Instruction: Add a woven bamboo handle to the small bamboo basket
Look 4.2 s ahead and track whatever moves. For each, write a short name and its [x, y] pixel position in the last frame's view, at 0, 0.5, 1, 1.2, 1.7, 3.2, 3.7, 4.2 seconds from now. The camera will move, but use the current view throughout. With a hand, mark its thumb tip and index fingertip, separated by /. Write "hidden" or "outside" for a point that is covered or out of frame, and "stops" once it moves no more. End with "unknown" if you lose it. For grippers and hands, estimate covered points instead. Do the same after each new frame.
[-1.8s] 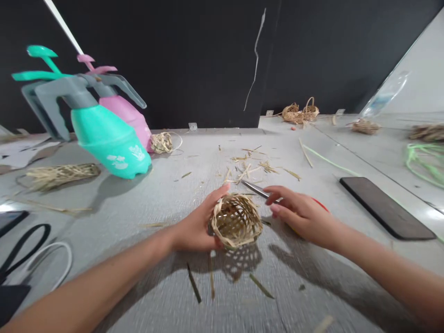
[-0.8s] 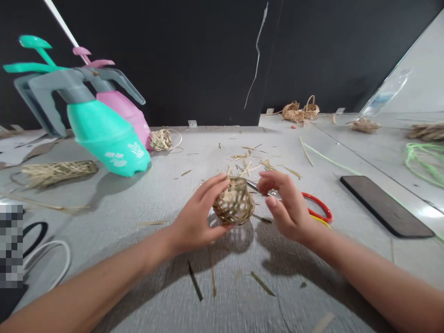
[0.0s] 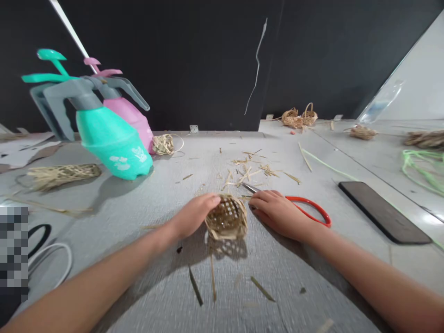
small woven bamboo basket: [227, 218] [232, 216] [234, 219] [231, 219] [226, 205] [235, 230] [234, 231] [234, 236]
scissors with red and yellow handles: [288, 199] [275, 201] [297, 200] stops
teal pump spray bottle: [109, 137] [109, 137] [109, 137] [109, 137] [109, 137] [109, 137] [109, 137] [107, 146]
left hand: [216, 192]/[225, 200] [226, 206]/[228, 190] [235, 246]/[234, 195] [235, 244]/[235, 198] [229, 208]/[226, 186] [248, 253]/[243, 209] unknown
right hand: [254, 211]/[249, 211] [266, 202]/[263, 195] [266, 210]/[258, 189] [239, 236]/[231, 198] unknown

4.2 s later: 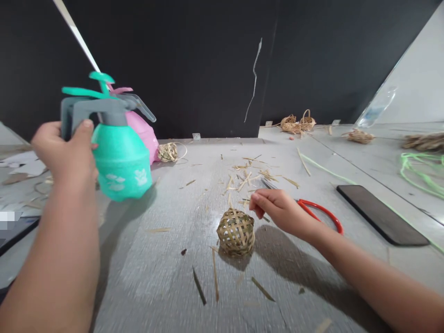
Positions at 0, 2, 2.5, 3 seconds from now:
teal pump spray bottle: [119, 155] [167, 230] stops
left hand: [94, 126]/[76, 126] [174, 195]/[183, 172] unknown

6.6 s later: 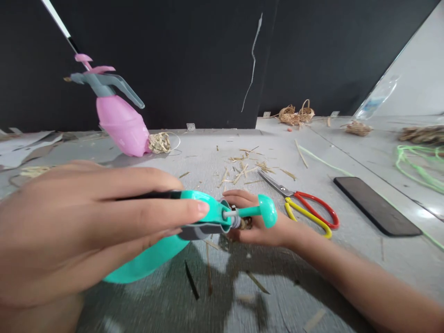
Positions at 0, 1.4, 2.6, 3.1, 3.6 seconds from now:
small woven bamboo basket: [239, 222] [238, 212] [234, 206] [230, 206] [236, 202]
teal pump spray bottle: [156, 248] [162, 234] hidden [112, 143] [114, 143]
left hand: [165, 217]/[208, 208] [180, 189]/[210, 187] unknown
right hand: [231, 232]/[223, 216] [231, 212]/[228, 196] [232, 208]/[224, 189] [228, 217]/[220, 193] [243, 186]/[232, 189]

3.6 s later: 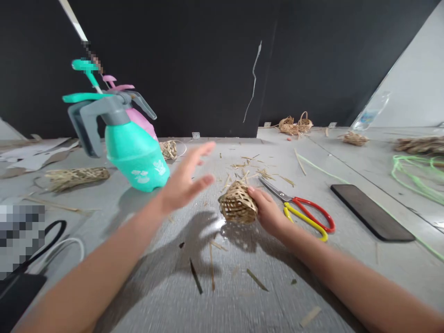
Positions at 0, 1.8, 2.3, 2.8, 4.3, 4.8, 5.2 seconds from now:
scissors with red and yellow handles: [289, 200] [289, 200] [289, 200] [289, 200] [292, 197] [280, 220] [281, 221]
long flat bamboo strip: [300, 162] [300, 162] [280, 155] [264, 150] [185, 175] [187, 175] [190, 178]
left hand: [227, 181]/[222, 152] [241, 209]/[233, 186] [246, 230]/[241, 193] [241, 223]/[234, 186] [207, 178]/[219, 190] [211, 181]/[223, 192] [215, 184]/[226, 199]
right hand: [244, 189]/[234, 192] [244, 191]/[241, 183] unknown

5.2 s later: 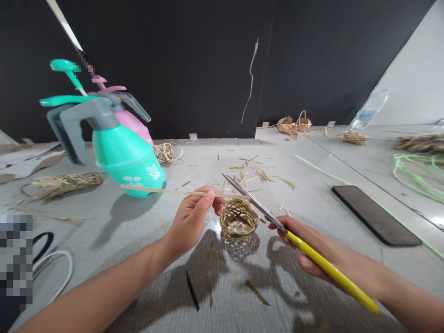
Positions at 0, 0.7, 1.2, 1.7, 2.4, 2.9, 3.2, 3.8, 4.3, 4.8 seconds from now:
scissors with red and yellow handles: [284, 230] [282, 236] [282, 236] [293, 204] [293, 206] [279, 230] [273, 241] stops
long flat bamboo strip: [180, 192] [177, 185] [177, 185] [219, 205] [229, 213] [255, 261] [259, 274] [260, 267] stops
left hand: [212, 192]/[224, 208] [214, 193]/[223, 208] [213, 191]/[223, 206] [217, 224]/[215, 240] [220, 242]/[206, 256] [267, 297]/[243, 314] [278, 299]/[252, 325] [280, 305]/[260, 327] unknown
right hand: [288, 264]/[267, 235] [285, 265]/[275, 248] [282, 262]/[282, 260] [290, 231]/[291, 227] [299, 237]/[285, 222] [281, 270]/[269, 246] [272, 285]/[261, 258] [272, 278]/[257, 259] [270, 290]/[257, 254] [273, 288]/[259, 257]

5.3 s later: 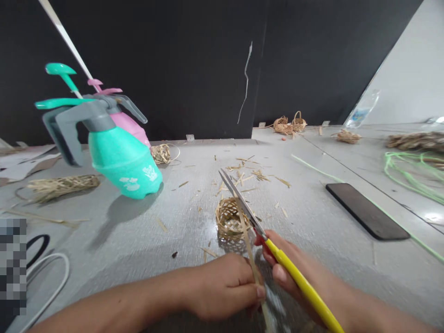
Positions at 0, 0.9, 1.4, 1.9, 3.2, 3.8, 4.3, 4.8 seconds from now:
scissors with red and yellow handles: [264, 239] [271, 191] [167, 218] [146, 215] stops
long flat bamboo strip: [253, 263] [236, 232] [227, 258] [223, 253] [261, 134] [281, 153] [273, 153] [263, 167]
left hand: [271, 294]/[249, 316] [268, 267]/[252, 295] outside [240, 273]/[234, 298] [251, 209]/[244, 197] [229, 231]/[243, 202] [230, 231]/[242, 205] [231, 207]/[231, 186]
right hand: [263, 274]/[256, 261] [269, 202]/[279, 206] [185, 220]/[185, 210] [167, 212]/[164, 207] [251, 198]/[251, 207] [255, 197]/[256, 199] [249, 206]/[250, 209] [247, 207]/[249, 205]

